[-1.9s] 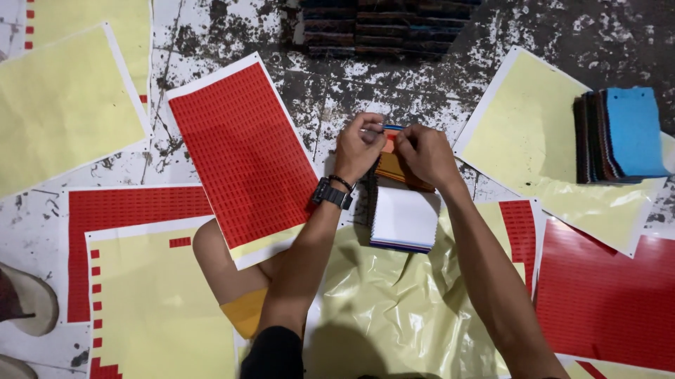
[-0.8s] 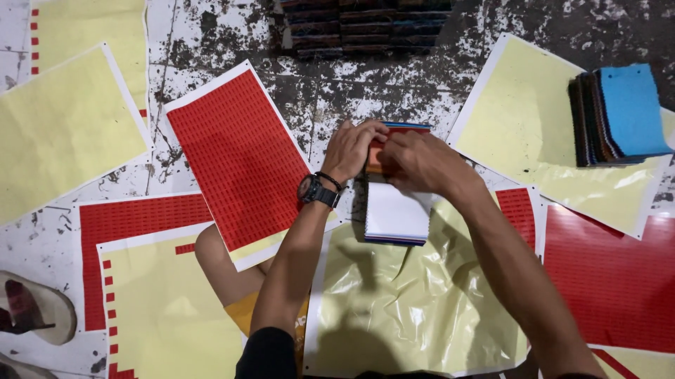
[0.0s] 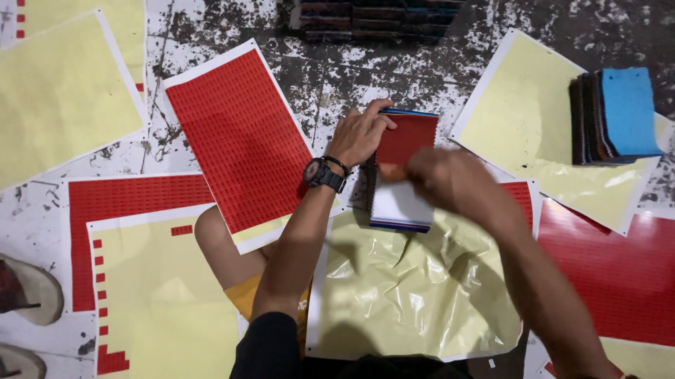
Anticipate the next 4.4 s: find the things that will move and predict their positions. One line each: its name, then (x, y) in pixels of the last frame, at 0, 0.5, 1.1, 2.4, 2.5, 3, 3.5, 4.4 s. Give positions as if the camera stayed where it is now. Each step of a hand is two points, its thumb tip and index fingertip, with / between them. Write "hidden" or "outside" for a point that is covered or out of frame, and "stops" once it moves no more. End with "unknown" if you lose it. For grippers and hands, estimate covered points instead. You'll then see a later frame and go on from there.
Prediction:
left hand: (385, 119)/(395, 109) (413, 145)/(422, 121) (509, 276)/(524, 248) (509, 249)/(515, 240) (510, 252)/(515, 242) (522, 245)/(523, 238) (527, 251)/(520, 221) (520, 241)/(511, 205)
right hand: (418, 190)/(411, 178) (462, 231)/(468, 211) (530, 262)/(546, 258) (524, 251)/(531, 254) (523, 252)/(529, 255) (521, 246)/(531, 249) (534, 247)/(537, 247) (521, 234)/(533, 236)

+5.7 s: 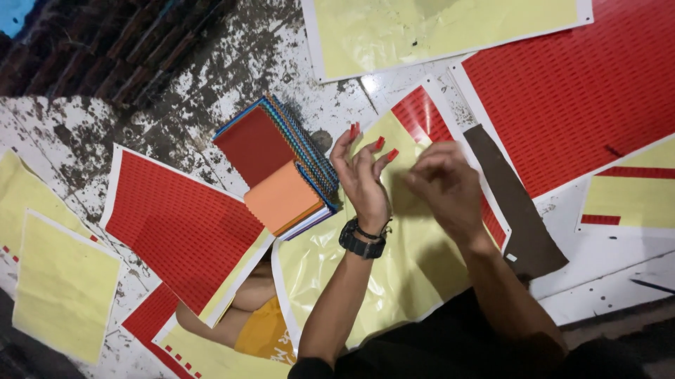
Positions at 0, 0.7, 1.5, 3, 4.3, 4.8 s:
multicolored fabric swatch book: (275, 167) (275, 167) (275, 167) (280, 171) (268, 181) (272, 178)
left hand: (365, 150)/(348, 133) (353, 162)/(350, 143) (232, 224)/(262, 215) (222, 164)/(218, 152) (209, 174)/(185, 152) (213, 173)/(192, 150)
right hand: (401, 176)/(411, 169) (420, 141)/(427, 140) (277, 214)/(273, 205) (239, 143)/(235, 131) (220, 168)/(216, 159) (225, 153)/(225, 149)

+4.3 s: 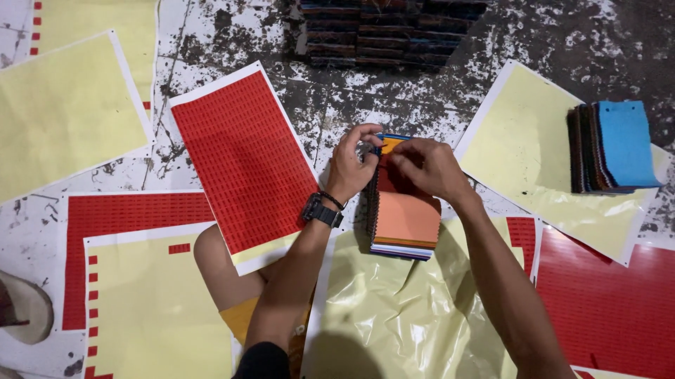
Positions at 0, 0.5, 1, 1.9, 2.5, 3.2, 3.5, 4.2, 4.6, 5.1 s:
left hand: (369, 155)/(380, 129) (376, 158)/(387, 132) (377, 149)/(388, 148) (367, 152)/(379, 129) (364, 149)/(378, 142) (366, 151)/(379, 144) (357, 150)/(373, 140) (371, 145)/(381, 126) (380, 150)/(390, 130) (366, 148)/(379, 141)
right hand: (394, 160)/(394, 151) (398, 153)/(396, 150) (398, 151)/(397, 151) (398, 157)/(398, 152) (401, 151)/(399, 152) (406, 147)/(407, 148) (406, 150)/(410, 135) (399, 168)/(405, 157) (397, 161)/(396, 156) (401, 149)/(399, 151)

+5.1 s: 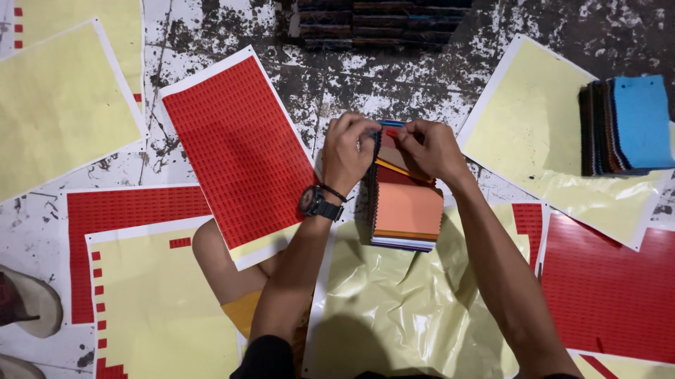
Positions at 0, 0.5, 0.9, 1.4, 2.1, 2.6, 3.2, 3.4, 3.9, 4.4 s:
left hand: (363, 137)/(377, 130) (376, 144)/(388, 141) (362, 131)/(369, 112) (397, 117)/(408, 110) (376, 141)/(389, 135) (369, 138)/(382, 134) (386, 108)/(401, 107) (385, 112)/(395, 108) (379, 132)/(379, 119) (389, 138)/(379, 122)
right hand: (400, 137)/(399, 138) (409, 140)/(410, 119) (410, 142)/(414, 140) (396, 155)/(392, 150) (394, 140)/(394, 139) (405, 134)/(404, 131) (389, 165)/(386, 158) (391, 163)/(387, 159) (401, 139)/(401, 138) (405, 138)/(408, 125)

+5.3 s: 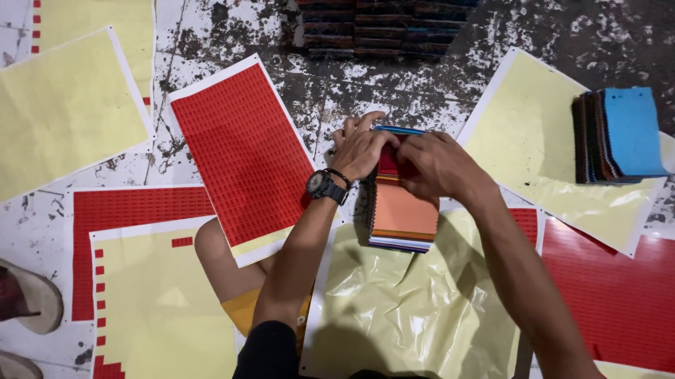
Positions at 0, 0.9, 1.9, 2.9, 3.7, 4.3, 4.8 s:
left hand: (386, 134)/(398, 146) (382, 137)/(394, 144) (506, 239)/(527, 229) (515, 251)/(514, 235) (512, 246)/(511, 212) (524, 242)/(510, 206) (504, 237)/(497, 205)
right hand: (406, 186)/(403, 160) (418, 186)/(426, 178) (557, 242)/(560, 232) (525, 248)/(529, 250) (526, 238)/(537, 242) (529, 254)/(531, 243) (520, 233)/(526, 237)

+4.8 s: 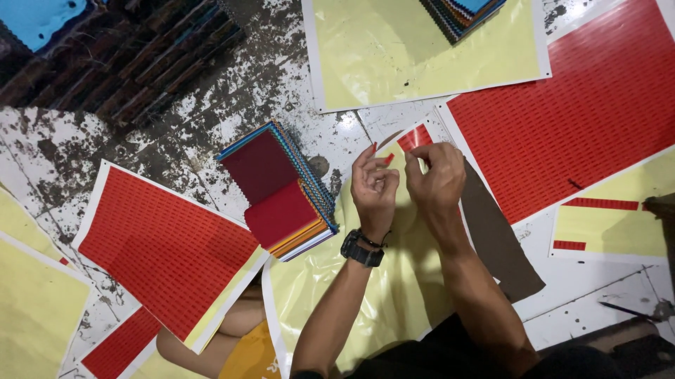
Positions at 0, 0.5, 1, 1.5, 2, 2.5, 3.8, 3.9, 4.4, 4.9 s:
multicolored fabric swatch book: (277, 191) (277, 191) (277, 191) (277, 191) (277, 191) (277, 191) (277, 191) (277, 191) (280, 195) (293, 189)
small red label sticker: hidden hidden hidden hidden hidden hidden (219, 246) (222, 238) (229, 167) hidden
left hand: (394, 173)/(370, 148) (391, 166)/(353, 142) (388, 170)/(355, 142) (403, 165)/(366, 132) (368, 154)/(341, 139) (344, 165)/(336, 146) (188, 255)/(220, 241) (187, 250)/(220, 235) (212, 196)/(212, 185) (224, 183)/(225, 175)
right hand: (409, 155)/(414, 157) (402, 152)/(417, 143) (410, 152)/(417, 147) (418, 165)/(413, 150) (393, 161)/(402, 160) (403, 150)/(409, 145) (233, 240)/(232, 236) (239, 232)/(240, 227) (236, 166)/(239, 163) (246, 166)/(243, 153)

